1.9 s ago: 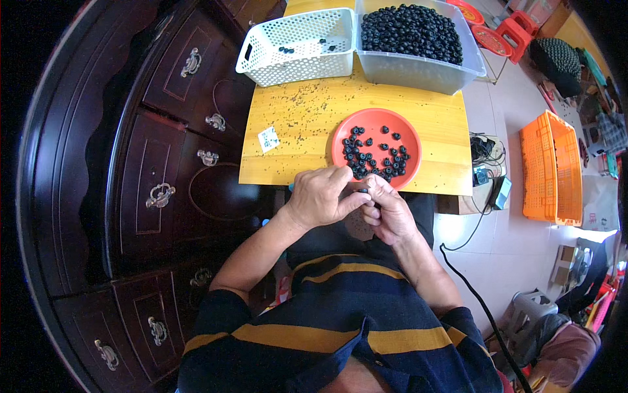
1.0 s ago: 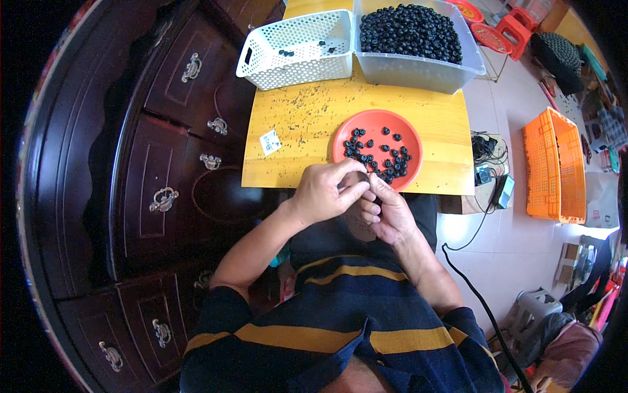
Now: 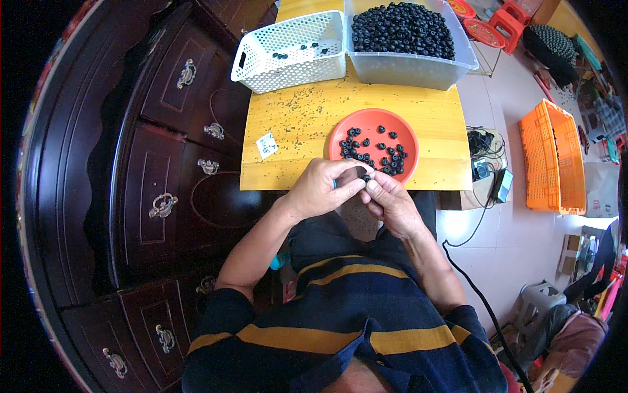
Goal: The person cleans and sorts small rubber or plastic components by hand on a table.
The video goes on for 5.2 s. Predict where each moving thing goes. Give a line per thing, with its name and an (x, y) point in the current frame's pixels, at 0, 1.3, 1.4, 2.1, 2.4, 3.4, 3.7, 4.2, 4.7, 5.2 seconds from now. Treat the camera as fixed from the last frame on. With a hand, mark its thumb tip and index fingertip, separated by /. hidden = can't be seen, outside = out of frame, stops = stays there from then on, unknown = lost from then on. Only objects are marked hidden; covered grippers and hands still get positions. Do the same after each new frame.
small knife with blue handle: (359, 172) (365, 183) (366, 183) (364, 184) (365, 175) (358, 178) (371, 199) (368, 192) (363, 185) (344, 184)
small black rubber part: (366, 178) (370, 191) (369, 190) (370, 188) (368, 179) hidden hidden hidden hidden hidden
left hand: (362, 184)/(368, 171) (374, 199)/(357, 184) (374, 197)/(355, 187) (369, 196)/(356, 182) (363, 184)/(363, 171) (360, 193)/(361, 174) (366, 207)/(370, 189) (364, 194)/(365, 183) (363, 194)/(363, 180) (368, 190)/(366, 186)
right hand: (370, 180)/(360, 183) (378, 180)/(373, 184) (378, 180)/(374, 185) (378, 177)/(375, 181) (375, 175)/(368, 180) (384, 170)/(365, 164) (374, 176)/(357, 170) (376, 176)/(361, 171) (372, 178)/(367, 185) (377, 181)/(373, 189)

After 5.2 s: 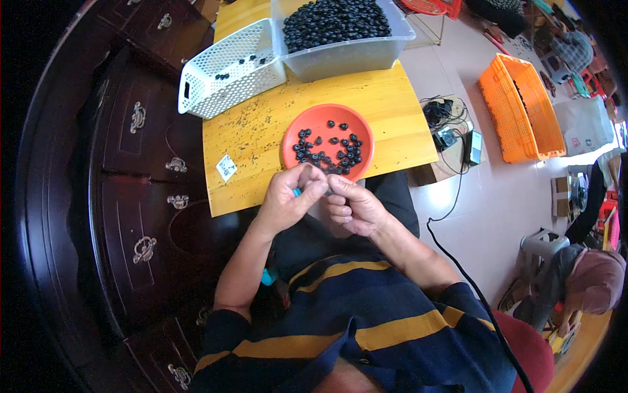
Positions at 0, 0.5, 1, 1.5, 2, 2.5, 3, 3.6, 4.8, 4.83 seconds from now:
small knife with blue handle: (301, 189) (316, 175) (323, 179) (326, 179) (324, 175) (326, 180) (316, 169) (304, 157) (320, 187) (320, 188)
small black rubber part: hidden hidden hidden hidden hidden hidden (343, 186) (334, 178) (328, 187) (329, 188)
small black rubber part: hidden hidden hidden hidden hidden hidden (350, 195) (339, 187) hidden hidden
left hand: (326, 188)/(324, 184) (324, 187)/(319, 178) (339, 189)/(315, 182) (338, 189)/(314, 185) (335, 186)/(314, 181) (331, 185)/(321, 177) (233, 71)/(220, 76) (310, 172)/(304, 163) (328, 193)/(327, 180) (329, 194)/(328, 180)
right hand: (334, 177)/(333, 186) (344, 168)/(335, 178) (340, 167)/(334, 179) (337, 168)/(334, 175) (338, 167)/(334, 174) (333, 169)/(331, 178) (352, 169)/(331, 166) (343, 167)/(323, 162) (338, 178)/(323, 187) (339, 178)/(324, 187)

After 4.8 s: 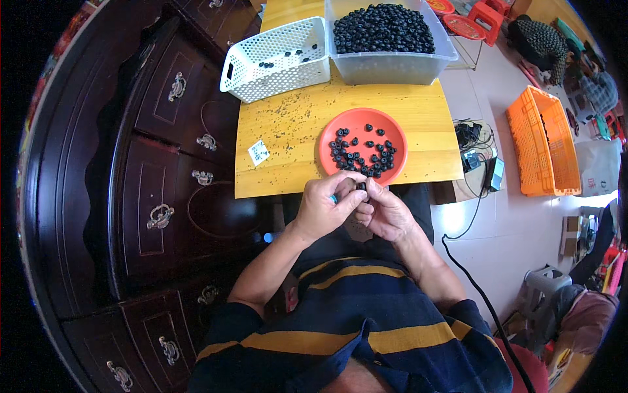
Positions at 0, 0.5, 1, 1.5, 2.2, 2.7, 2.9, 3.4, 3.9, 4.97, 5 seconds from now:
small knife with blue handle: (353, 185) (352, 192) (348, 185) (358, 185) (354, 178) (275, 52) (310, 79) (365, 187) (349, 188) (353, 180) (353, 180)
left hand: (360, 192)/(362, 178) (362, 191)/(365, 177) (370, 197)/(346, 187) (371, 199)/(346, 187) (361, 191)/(354, 175) (286, 66)/(271, 63) (319, 96)/(305, 89) (361, 190)/(364, 175) (362, 189)/(362, 179) (365, 196)/(343, 184) (365, 197)/(343, 185)
right hand: (372, 178)/(356, 185) (375, 179)/(362, 182) (372, 177)/(365, 182) (369, 184)/(363, 182) (367, 174)/(364, 180) (380, 168)/(365, 162) (390, 159)/(368, 156) (384, 165)/(359, 162) (370, 177)/(355, 177) (369, 179)/(357, 184) (369, 179)/(357, 185)

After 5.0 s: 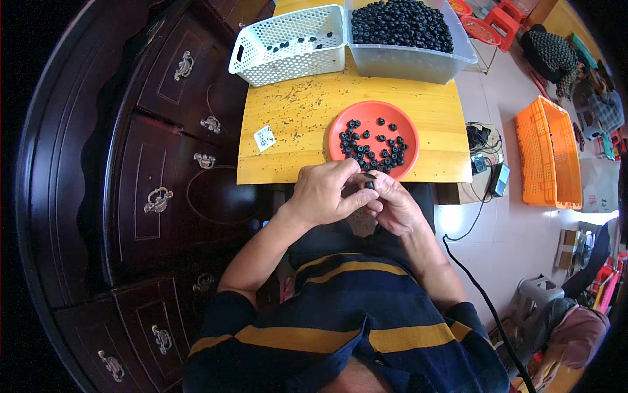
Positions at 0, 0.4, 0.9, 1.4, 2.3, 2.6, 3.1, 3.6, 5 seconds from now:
small knife with blue handle: (364, 175) (362, 180) (362, 185) (320, 110) (333, 152) (339, 148) (333, 145) (332, 148) (332, 153)
small black rubber part: (370, 185) (365, 188) (366, 188) (318, 115) hidden hidden hidden hidden hidden
handful of small black rubber parts: hidden hidden hidden (397, 145) hidden hidden hidden hidden (393, 162)
left hand: (375, 193)/(353, 178) (373, 195)/(350, 184) (370, 196)/(355, 185) (321, 122)/(314, 113) (341, 165)/(327, 146) (343, 163)/(333, 146) (337, 162)/(332, 145) (335, 163)/(328, 146) (337, 168)/(336, 152)
right hand: (380, 175)/(367, 179) (374, 180)/(369, 183) (371, 176)/(369, 187) (370, 163)/(369, 159) (373, 152)/(385, 125) (374, 141)/(384, 117) (376, 158)/(380, 145) (376, 162)/(384, 156) (401, 130)/(392, 135)

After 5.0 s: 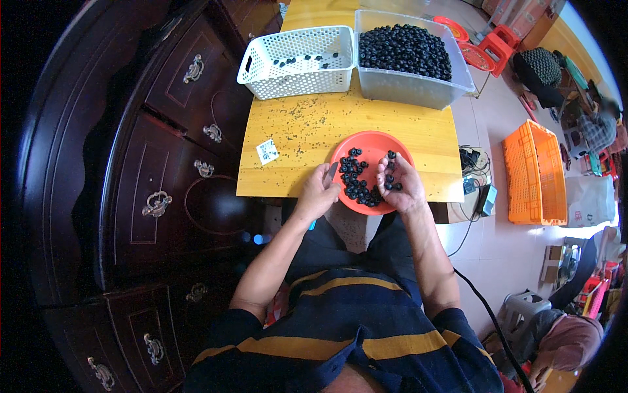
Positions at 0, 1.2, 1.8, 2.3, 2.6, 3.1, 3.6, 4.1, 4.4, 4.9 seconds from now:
small knife with blue handle: (332, 171) (331, 170) (345, 181) (364, 187) (354, 180) (364, 179) (366, 185) (365, 183) stops
handful of small black rubber parts: (391, 182) (385, 180) (380, 194) (377, 201) (382, 204) hidden hidden hidden hidden hidden
left hand: (337, 186)/(335, 170) (338, 183)/(337, 167) (353, 194)/(352, 176) (366, 195)/(365, 178) (368, 194)/(366, 183) (375, 194)/(361, 179) (376, 199)/(355, 184) (375, 195)/(354, 180) (373, 194)/(354, 183) (376, 191)/(364, 181)
right hand: (399, 152)/(391, 156) (395, 163)/(382, 158) (387, 169)/(368, 178) (379, 173)/(365, 190) (379, 177)/(370, 189) (381, 177)/(372, 184) (377, 178)/(369, 185) (376, 178)/(369, 182) (376, 177)/(370, 180) (378, 172)/(373, 182)

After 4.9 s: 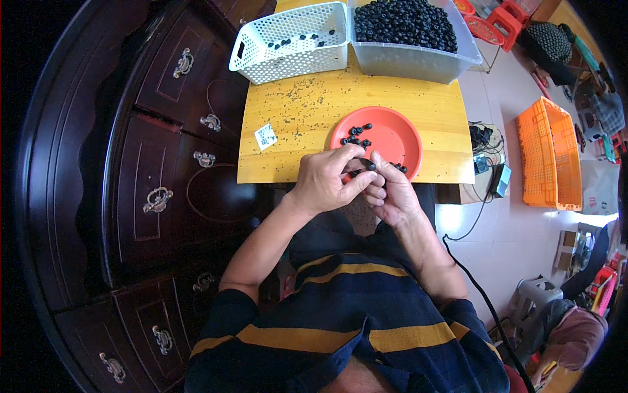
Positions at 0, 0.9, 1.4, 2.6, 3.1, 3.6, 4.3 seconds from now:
small knife with blue handle: (364, 162) (307, 54) (366, 166) (373, 180) (371, 185) (365, 178) (366, 172)
small black rubber part: hidden (377, 162) (373, 170) (378, 188) (373, 188) (369, 182) (370, 177)
left hand: (375, 174)/(361, 163) (316, 66)/(304, 65) (373, 180)/(372, 168) (384, 200)/(365, 184) (380, 197)/(358, 185) (378, 189)/(354, 181) (377, 184)/(355, 177)
right hand: (378, 153)/(373, 163) (381, 162)/(374, 148) (373, 171)/(362, 167) (387, 176)/(385, 183) (382, 177)/(379, 179) (377, 176)/(370, 172) (377, 171)/(374, 173)

